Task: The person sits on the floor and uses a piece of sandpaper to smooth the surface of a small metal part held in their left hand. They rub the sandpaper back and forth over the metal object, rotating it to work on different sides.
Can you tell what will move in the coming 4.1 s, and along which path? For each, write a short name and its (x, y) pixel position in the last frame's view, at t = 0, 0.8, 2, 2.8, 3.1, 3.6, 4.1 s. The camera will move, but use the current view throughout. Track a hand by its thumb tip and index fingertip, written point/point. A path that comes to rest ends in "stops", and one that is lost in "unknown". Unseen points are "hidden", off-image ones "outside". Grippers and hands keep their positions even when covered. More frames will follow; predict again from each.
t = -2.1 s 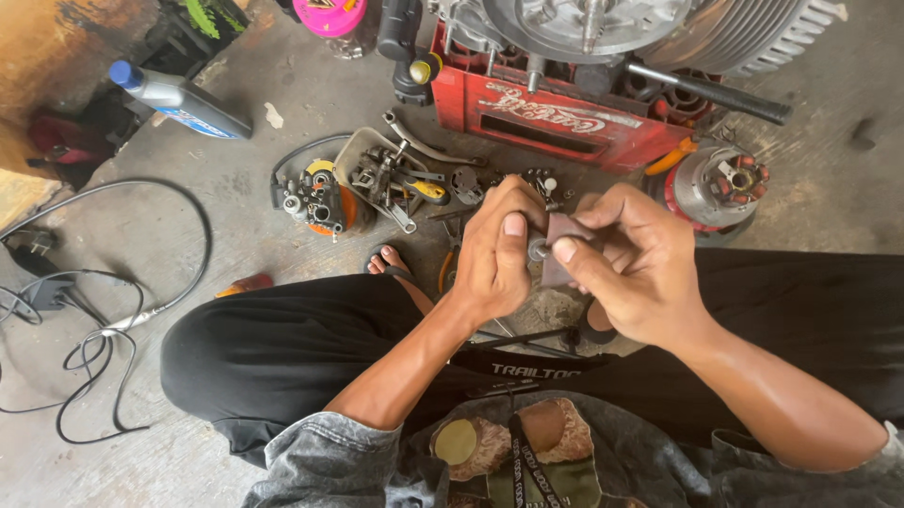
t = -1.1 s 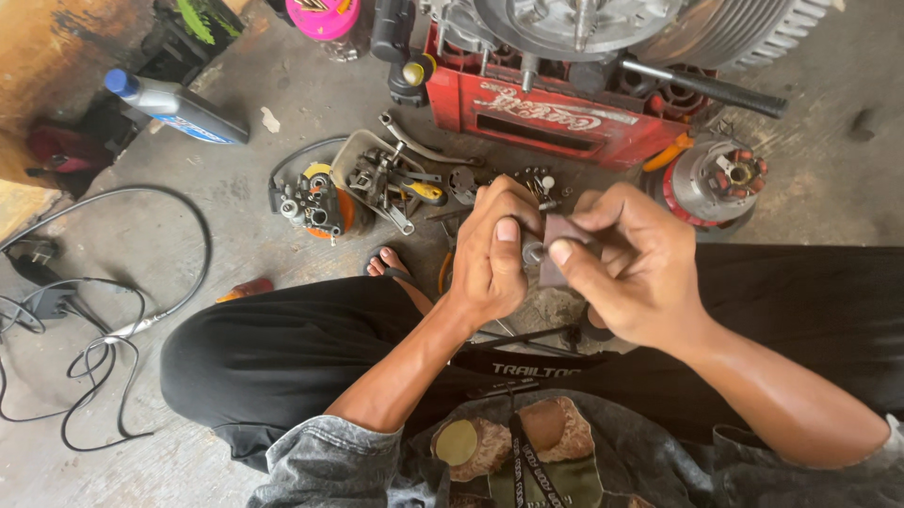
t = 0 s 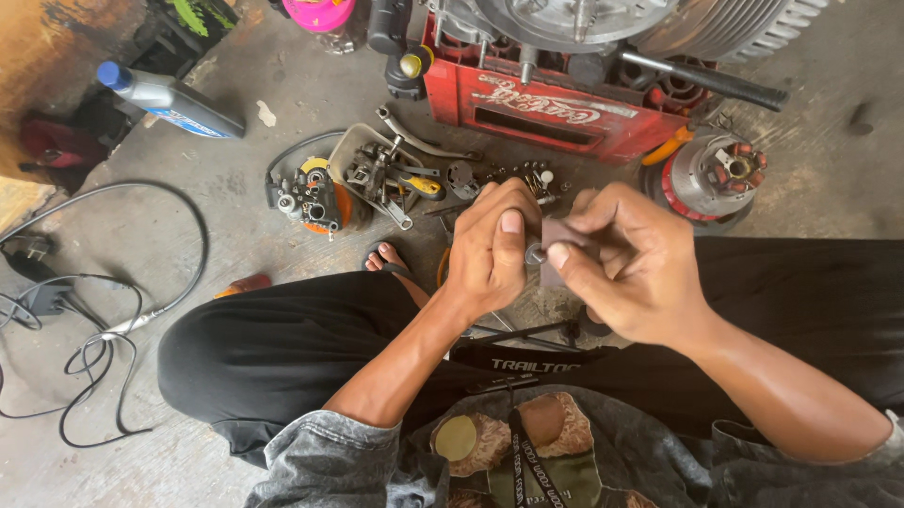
left hand: (511, 214)/(529, 241) (510, 215)/(526, 240) (500, 209)/(528, 230) (500, 210)/(511, 234) (501, 210)/(515, 234) (503, 208)/(512, 237) (506, 211)/(514, 242)
right hand: (558, 246)/(588, 247) (554, 257)/(580, 251) (546, 264)/(564, 254) stops

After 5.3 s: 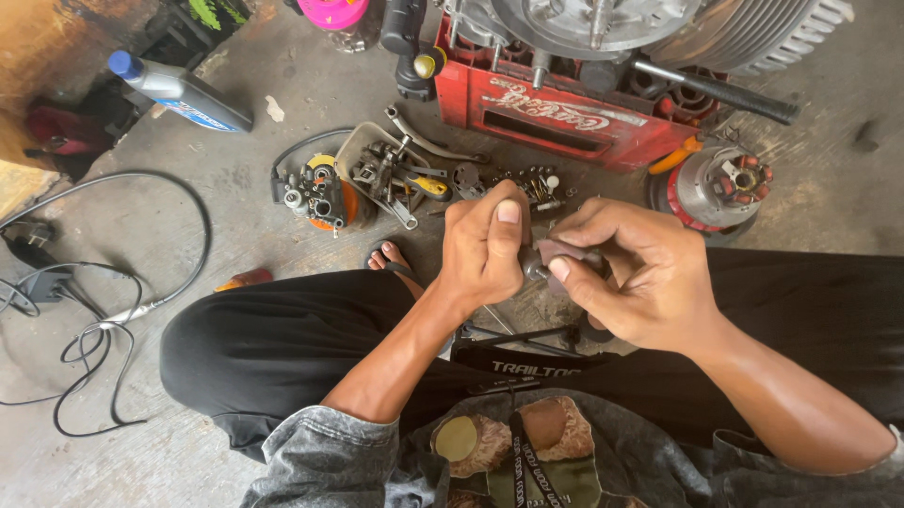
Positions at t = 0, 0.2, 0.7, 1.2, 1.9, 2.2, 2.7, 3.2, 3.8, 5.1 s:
folded piece of brown sandpaper: (564, 255) (564, 257) (564, 257) (566, 259) (568, 259) (569, 259) (571, 260) (577, 242) (569, 255) (573, 245)
left hand: (509, 203)/(518, 236) (509, 202)/(517, 239) (511, 200)/(519, 239) (510, 198)/(520, 238) (514, 200)/(516, 239) (517, 201)/(518, 239) (520, 200)/(518, 240) (532, 218)/(531, 234) (499, 198)/(530, 242) (502, 196)/(522, 235)
right hand: (555, 265)/(567, 254) (554, 268)/(567, 257) (556, 266)/(565, 254) (552, 267)/(559, 258) (555, 266)/(552, 252) (556, 264)/(555, 254) (554, 264)/(556, 254) (564, 249)/(564, 233) (556, 263)/(558, 249) (559, 257)/(559, 242)

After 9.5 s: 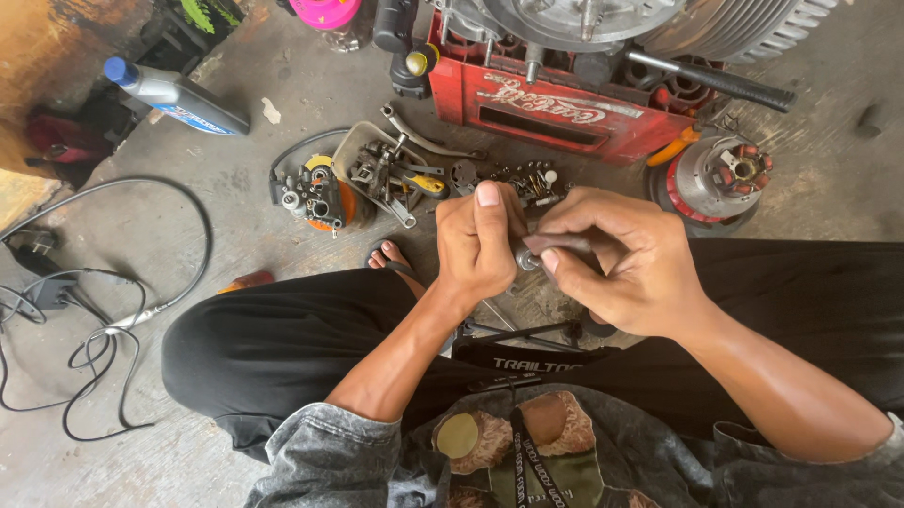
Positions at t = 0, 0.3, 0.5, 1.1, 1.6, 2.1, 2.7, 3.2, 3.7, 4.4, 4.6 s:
small cylindrical metal part: (527, 257) (527, 260) (530, 261) (537, 266) (540, 271) (540, 274) (512, 253) stops
folded piece of brown sandpaper: (557, 244) (557, 246) (558, 247) (560, 250) (562, 257) (564, 261) (553, 250) (539, 255) (538, 257) (539, 258) (529, 276)
left hand: (490, 191)/(512, 240) (493, 192)/(518, 243) (493, 191)/(518, 242) (514, 190)/(519, 249) (530, 196)/(512, 254) (537, 196)/(513, 258) (495, 173)/(512, 250) stops
right hand: (545, 256)/(545, 242) (545, 256)/(543, 245) (547, 256)/(541, 245) (550, 257)/(537, 244) (557, 262)/(539, 254) (560, 266)/(539, 264) (557, 250)/(560, 259) (549, 267)/(536, 268) (550, 274)/(535, 271) (547, 277)/(537, 271) (547, 303)/(531, 285)

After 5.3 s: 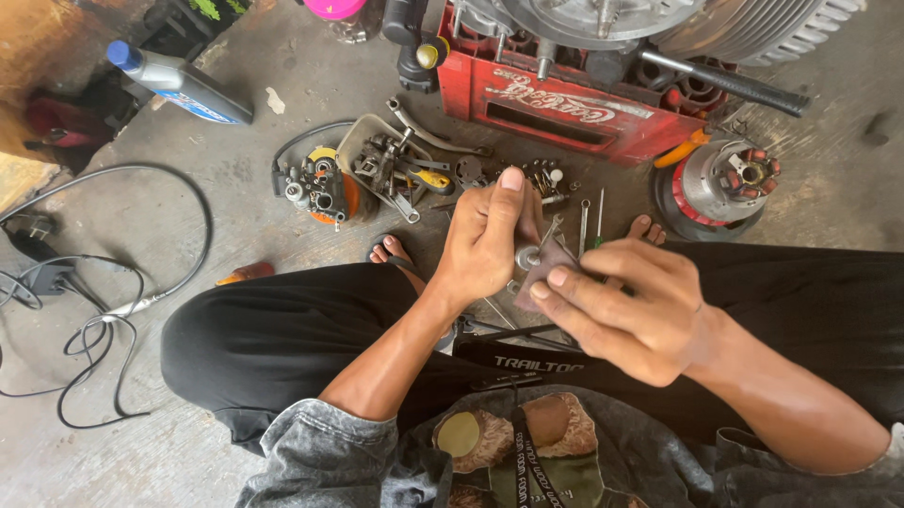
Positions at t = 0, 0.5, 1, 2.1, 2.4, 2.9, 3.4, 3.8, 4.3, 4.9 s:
small cylindrical metal part: (527, 257) (533, 253) (542, 250) (550, 246) (551, 249) (549, 253) (549, 251) (550, 248) (547, 246) (542, 241)
folded piece of brown sandpaper: (545, 275) (601, 216) (572, 240) (582, 238) (583, 243) (578, 247) (579, 243) (580, 244) (575, 246) (567, 251)
left hand: (513, 174)/(525, 249) (527, 188)/(549, 240) (532, 194)/(532, 240) (524, 196)/(542, 236) (526, 202)/(546, 231) (521, 211)/(546, 235) (517, 210)/(543, 233) (511, 212)/(542, 230) (505, 214)/(538, 226) (499, 208)/(533, 223)
right hand: (550, 303)/(541, 291) (603, 233)/(610, 192) (571, 252)/(581, 227) (578, 239)/(610, 236) (574, 247)/(603, 246) (570, 250)/(600, 250) (571, 241)/(608, 246) (575, 246)/(612, 247) (572, 245)/(612, 254) (565, 253)/(602, 258)

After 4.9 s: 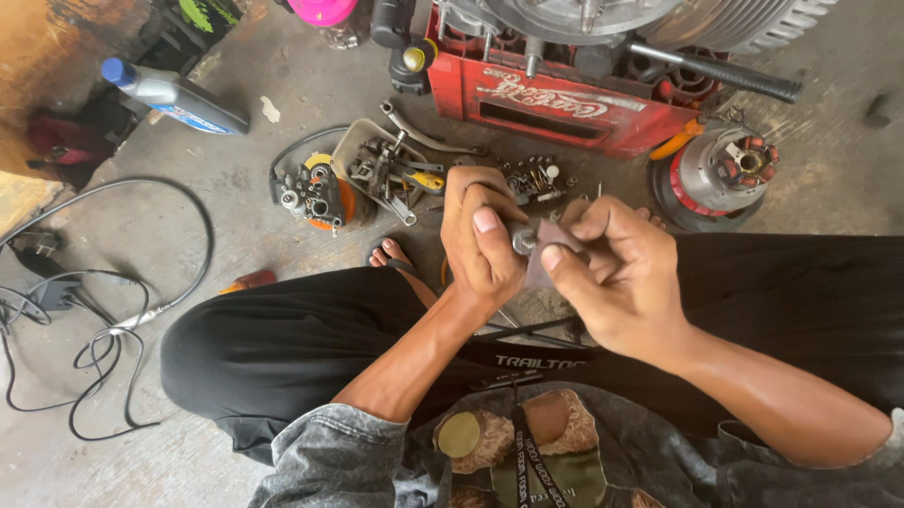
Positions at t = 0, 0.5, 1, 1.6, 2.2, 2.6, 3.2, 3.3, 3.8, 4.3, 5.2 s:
small cylindrical metal part: (524, 241) (526, 239) (532, 246) (538, 243) (544, 226) (541, 224) (546, 223) (546, 223) (546, 224) (547, 236) (554, 239)
folded piece of brown sandpaper: (551, 250) (555, 242) (559, 239) (563, 240) (571, 226) (564, 233) (568, 231) (570, 231) (574, 221) (598, 209) (597, 229)
left hand: (478, 210)/(517, 223) (495, 212)/(524, 220) (501, 208)/(523, 218) (509, 209)/(535, 216) (519, 204)/(546, 215) (515, 209)/(542, 210) (520, 214)/(542, 207) (520, 213)/(545, 209) (521, 213)/(543, 206) (518, 216)/(548, 220) (520, 212)/(547, 220)
right hand: (549, 252)/(586, 256) (554, 241)/(590, 247) (558, 241)/(590, 244) (562, 242)/(604, 249) (571, 223)/(607, 232) (565, 231)/(599, 236) (570, 228)/(604, 236) (571, 231)/(604, 240) (573, 219)/(606, 228) (612, 194)/(601, 180) (589, 191)/(580, 210)

